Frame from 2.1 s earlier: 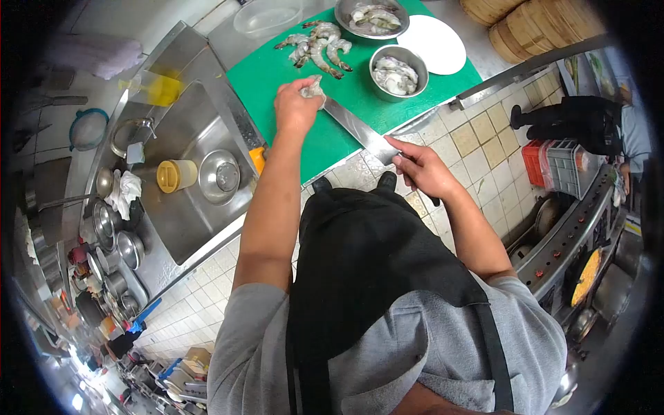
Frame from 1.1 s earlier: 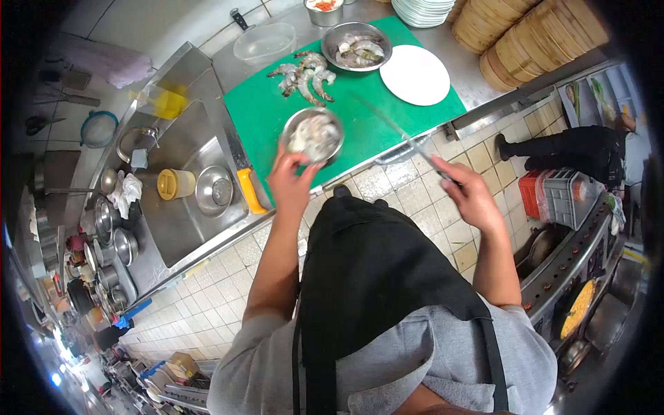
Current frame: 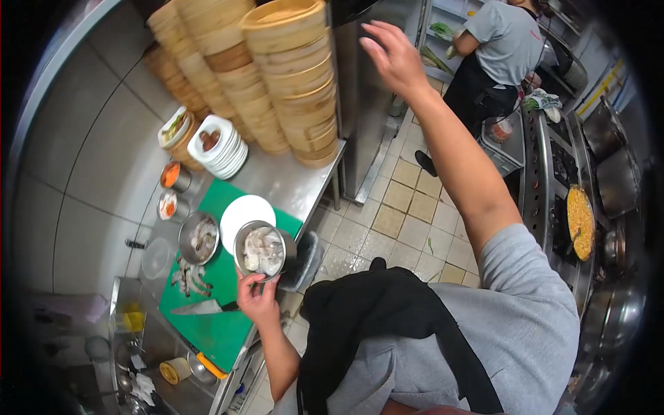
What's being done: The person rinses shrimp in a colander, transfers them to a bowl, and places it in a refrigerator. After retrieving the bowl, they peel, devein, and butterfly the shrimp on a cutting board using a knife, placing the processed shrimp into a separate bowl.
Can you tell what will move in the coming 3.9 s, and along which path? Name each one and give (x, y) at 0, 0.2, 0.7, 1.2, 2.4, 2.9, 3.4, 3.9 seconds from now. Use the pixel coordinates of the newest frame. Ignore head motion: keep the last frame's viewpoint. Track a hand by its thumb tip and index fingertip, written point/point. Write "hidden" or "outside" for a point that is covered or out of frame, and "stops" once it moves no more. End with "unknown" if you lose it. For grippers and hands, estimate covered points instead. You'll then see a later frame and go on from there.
large black-handled knife: (210, 307) (210, 307) (210, 307) (210, 307) (210, 307) (210, 307) (206, 310) (199, 297)
small steel pot of shrimp pieces: (264, 251) (300, 219) (331, 160) (406, 132) (406, 137) hidden hidden hidden
refrigerator door: (368, 109) (384, 77) (394, 55) (445, 66) (424, 72) (356, 150) hidden hidden
left hand: (272, 278)/(260, 279) (304, 250)/(291, 249) (333, 191)/(322, 184) (407, 143)/(397, 141) (364, 227)/(353, 216) (270, 360)/(261, 357) (221, 373)/(213, 376) (201, 364)/(199, 364)
right hand: (364, 42)/(367, 27) (344, 20)/(354, 15) (423, 17)/(422, 22) (531, 46)/(511, 49) (522, 45)/(506, 42) (270, 256)/(264, 252) (239, 316)/(224, 308) (215, 307)/(222, 306)

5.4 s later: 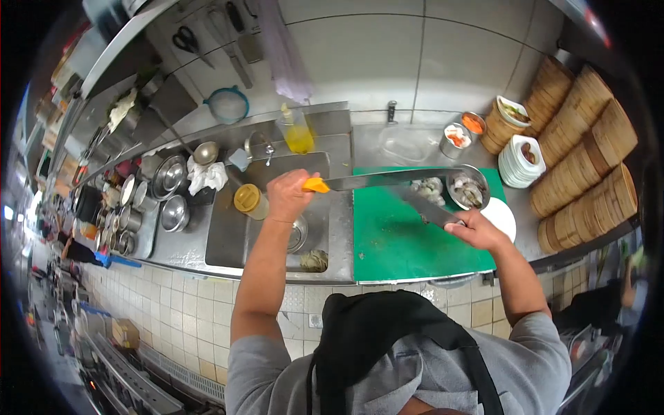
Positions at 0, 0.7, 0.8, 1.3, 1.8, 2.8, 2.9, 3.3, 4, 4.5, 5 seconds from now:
large black-handled knife: (438, 215) (469, 220) (472, 225) (492, 269) (485, 291) (498, 260) (485, 259) (440, 260) (451, 243) (462, 240) (464, 259)
shallow steel bowl: (468, 188) (468, 188) (468, 188) (468, 188) (468, 188) (393, 187) (379, 186) (373, 184) stops
orange-handled knife: (353, 183) (335, 164) (334, 148) (348, 98) (361, 120) stops
handful of raw shrimp: hidden hidden hidden hidden hidden hidden hidden (368, 184) (372, 155) (429, 180) (438, 184)
small pile of raw shrimp: (426, 191) (426, 191) (426, 191) (426, 191) (426, 191) (426, 191) (426, 191) (426, 191) (427, 188) (438, 199) (433, 198)
left hand: (320, 178)/(306, 185) (328, 184)/(318, 176) (326, 162)/(319, 153) (341, 72)/(346, 67) (366, 83)/(369, 80) (363, 196)/(358, 197) (354, 198)/(349, 199) (373, 200)/(369, 176) (382, 169)/(374, 152) (434, 190)/(427, 170) (386, 191)/(381, 180)
right hand: (447, 228)/(458, 233) (482, 249)/(488, 257) (485, 256)/(490, 265) (485, 301)/(483, 313) (473, 323)/(469, 335) (502, 287)/(501, 298) (492, 286)/(494, 297) (455, 283)/(461, 289) (460, 262)/(467, 268) (473, 263)/(478, 269) (472, 282)/(475, 293)

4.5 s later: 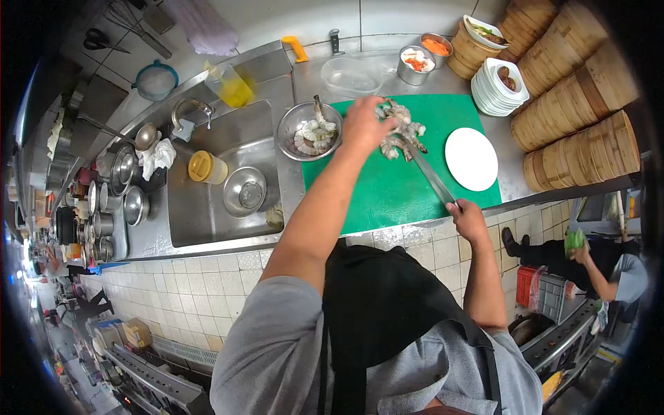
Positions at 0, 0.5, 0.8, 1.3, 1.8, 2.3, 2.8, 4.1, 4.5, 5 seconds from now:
large black-handled knife: (434, 179) (438, 201) (436, 201) (439, 204) (441, 208) (442, 208) (448, 206) (458, 235) (440, 232) (437, 231)
shallow steel bowl: (310, 131) (310, 131) (310, 131) (310, 131) (310, 131) (309, 126) (239, 153) (326, 121) stops
handful of raw shrimp: (314, 134) (323, 124) (319, 125) (390, 123) (400, 133) hidden hidden hidden hidden hidden
left hand: (391, 124)/(379, 102) (335, 131)/(328, 120) (319, 134)/(317, 125) (391, 113)/(382, 101) (347, 135)/(335, 126) (341, 147)/(335, 128) (236, 155)/(236, 153) (377, 196)/(379, 185) (390, 184)/(380, 183) (387, 184)/(378, 174)
right hand: (449, 206)/(456, 212) (449, 228)/(454, 241) (447, 230)/(451, 243) (450, 231)/(455, 243) (450, 232)/(454, 244) (449, 230)/(454, 241) (456, 230)/(459, 241) (466, 259)/(465, 266) (453, 253)/(449, 233) (449, 252)/(445, 230)

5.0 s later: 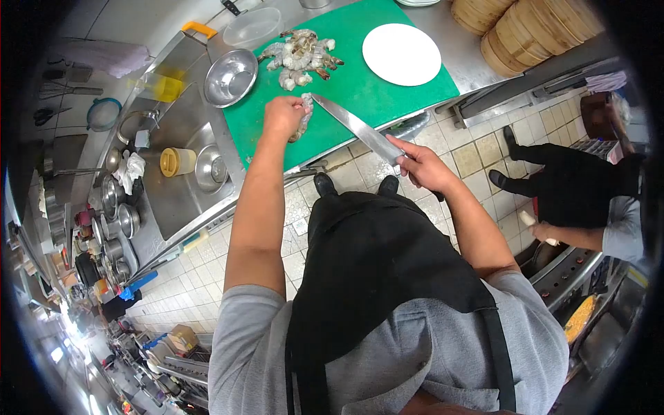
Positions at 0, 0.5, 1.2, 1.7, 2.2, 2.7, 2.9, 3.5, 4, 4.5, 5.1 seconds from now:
large black-handled knife: (376, 142) (379, 152) (394, 141) (364, 140) (360, 137) (350, 131) (350, 134) (343, 131) (344, 140) (337, 135) (334, 138)
raw tail-on shrimp: (305, 116) (304, 117) (318, 112) stops
left hand: (310, 110)/(300, 104) (306, 109)/(300, 103) (314, 123)/(316, 107) (315, 122)/(314, 112) (315, 120)/(313, 110) (316, 123)/(311, 112) (313, 122)/(309, 113) (313, 124)/(308, 116) (308, 128)/(304, 121) stops
right hand: (399, 162)/(387, 138) (402, 169)/(389, 148) (410, 177)/(402, 143) (386, 174)/(371, 143) (381, 170)/(365, 140) (371, 159)/(355, 133) (373, 165)/(354, 135) (364, 161)/(346, 133) (365, 169)/(347, 141) (356, 164)/(340, 136) (351, 164)/(334, 138)

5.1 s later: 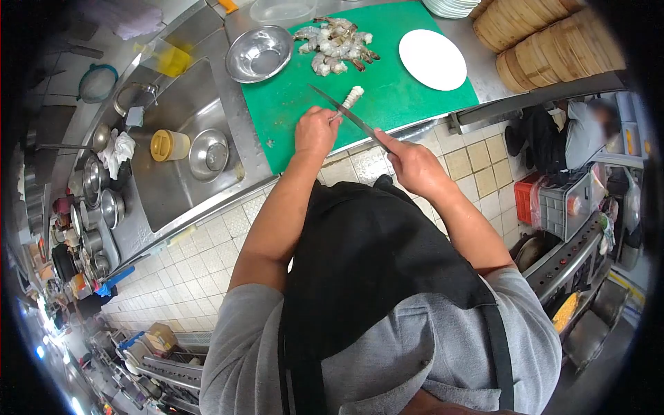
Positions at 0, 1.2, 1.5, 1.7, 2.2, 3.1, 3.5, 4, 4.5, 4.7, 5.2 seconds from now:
large black-handled knife: (368, 130) (347, 84) (347, 84) (347, 84) (347, 84) (347, 84) (345, 84) (362, 93) (399, 124) (399, 125) (377, 130)
raw tail-on shrimp: (349, 102) (303, 100) (298, 100) (282, 103) (218, 131) (177, 170) (224, 50) (256, 60) stops
raw tail-on shrimp: hidden hidden hidden hidden hidden hidden hidden hidden (336, 46) (329, 53) (302, 96)
left hand: (340, 121)/(334, 114) (295, 105)/(305, 101) (289, 107)/(297, 103) (271, 109)/(278, 103) (210, 136)/(211, 130) (167, 173)/(169, 167) (222, 56)/(223, 54) (345, 46)/(341, 41) (349, 61)/(348, 49) (339, 61)/(328, 50) (302, 96)/(291, 102)
right hand: (392, 157)/(379, 129) (312, 102)/(314, 96) (309, 105)/(309, 105) (293, 100)/(294, 104) (219, 108)/(221, 115) (211, 125)/(213, 122) (354, 88)/(352, 84) (394, 108)/(386, 94) (429, 147)/(418, 137) (428, 145)/(419, 141) (401, 145)/(391, 129)

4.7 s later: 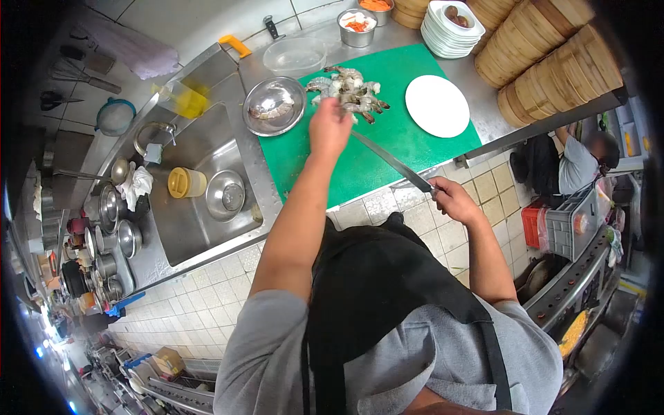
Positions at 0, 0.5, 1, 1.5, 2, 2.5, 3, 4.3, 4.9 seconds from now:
large black-handled knife: (407, 173) (386, 180) (383, 178) (384, 185) (390, 200) (389, 184) (389, 179) (374, 176) (368, 174)
raw tail-on shrimp: (340, 108) (316, 148) (316, 145) (315, 150) (317, 147) (340, 153) stops
left hand: (350, 115)/(339, 104) (316, 148)/(306, 153) (320, 147)/(309, 140) (316, 146)/(308, 142) (320, 148)/(311, 141) (334, 163)/(331, 154) (336, 163)/(334, 154) (339, 166)/(336, 158) (338, 171)/(332, 163)
right hand: (434, 193)/(426, 189) (409, 195)/(400, 180) (401, 193)/(391, 173) (406, 202)/(394, 183) (413, 219)/(403, 199) (417, 216)/(403, 190) (418, 214)/(404, 188) (399, 201)/(384, 178) (393, 199)/(378, 177)

